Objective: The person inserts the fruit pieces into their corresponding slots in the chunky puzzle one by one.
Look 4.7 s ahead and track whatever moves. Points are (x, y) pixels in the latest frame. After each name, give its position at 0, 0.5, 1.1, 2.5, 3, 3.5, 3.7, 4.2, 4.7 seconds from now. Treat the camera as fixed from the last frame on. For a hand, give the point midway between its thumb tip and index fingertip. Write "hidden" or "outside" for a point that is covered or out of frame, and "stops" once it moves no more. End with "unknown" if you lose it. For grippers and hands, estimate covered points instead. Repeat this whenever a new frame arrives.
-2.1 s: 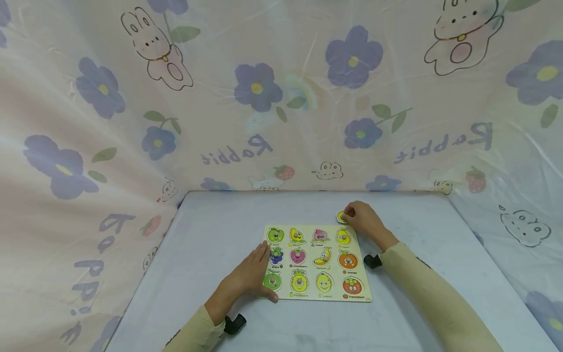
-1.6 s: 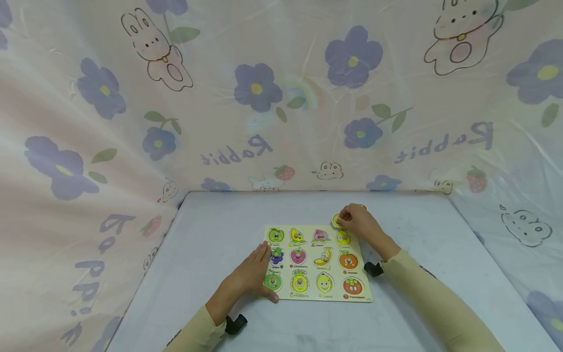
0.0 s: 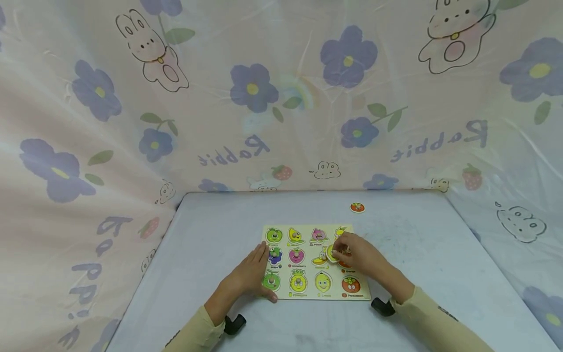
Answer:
yellow lemon puzzle piece: (332, 253) (329, 269) (324, 280) stops
right hand: (336, 257) (332, 271) (327, 282) (324, 286) (326, 283) (335, 258) (341, 246) (353, 223) (363, 213)

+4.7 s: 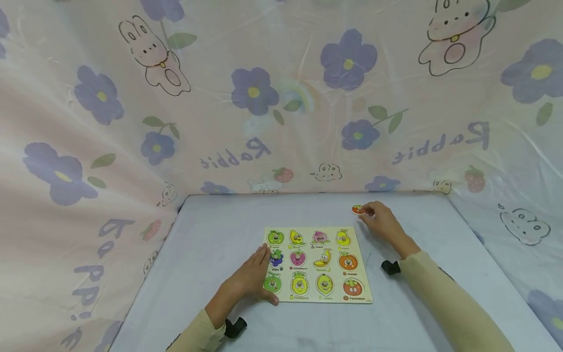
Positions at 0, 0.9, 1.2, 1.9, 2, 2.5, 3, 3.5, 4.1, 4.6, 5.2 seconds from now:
red-orange persimmon puzzle piece: (359, 209) (358, 210) (357, 210) (355, 215) (354, 215) (352, 222) (350, 229) (350, 242) (351, 259) (352, 275) (353, 286)
right hand: (365, 215) (364, 212) (362, 213) (361, 216) (360, 217) (360, 222) (356, 231) (356, 244) (359, 261) (360, 276) (359, 288)

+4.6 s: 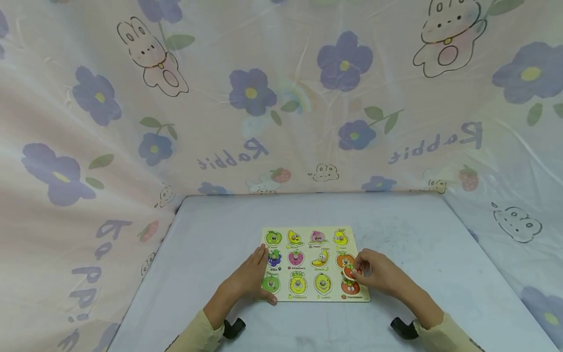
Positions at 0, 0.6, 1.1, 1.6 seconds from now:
red-orange persimmon puzzle piece: (350, 273) (350, 285) (351, 285) hidden
right hand: (358, 274) (357, 287) (356, 288) unknown

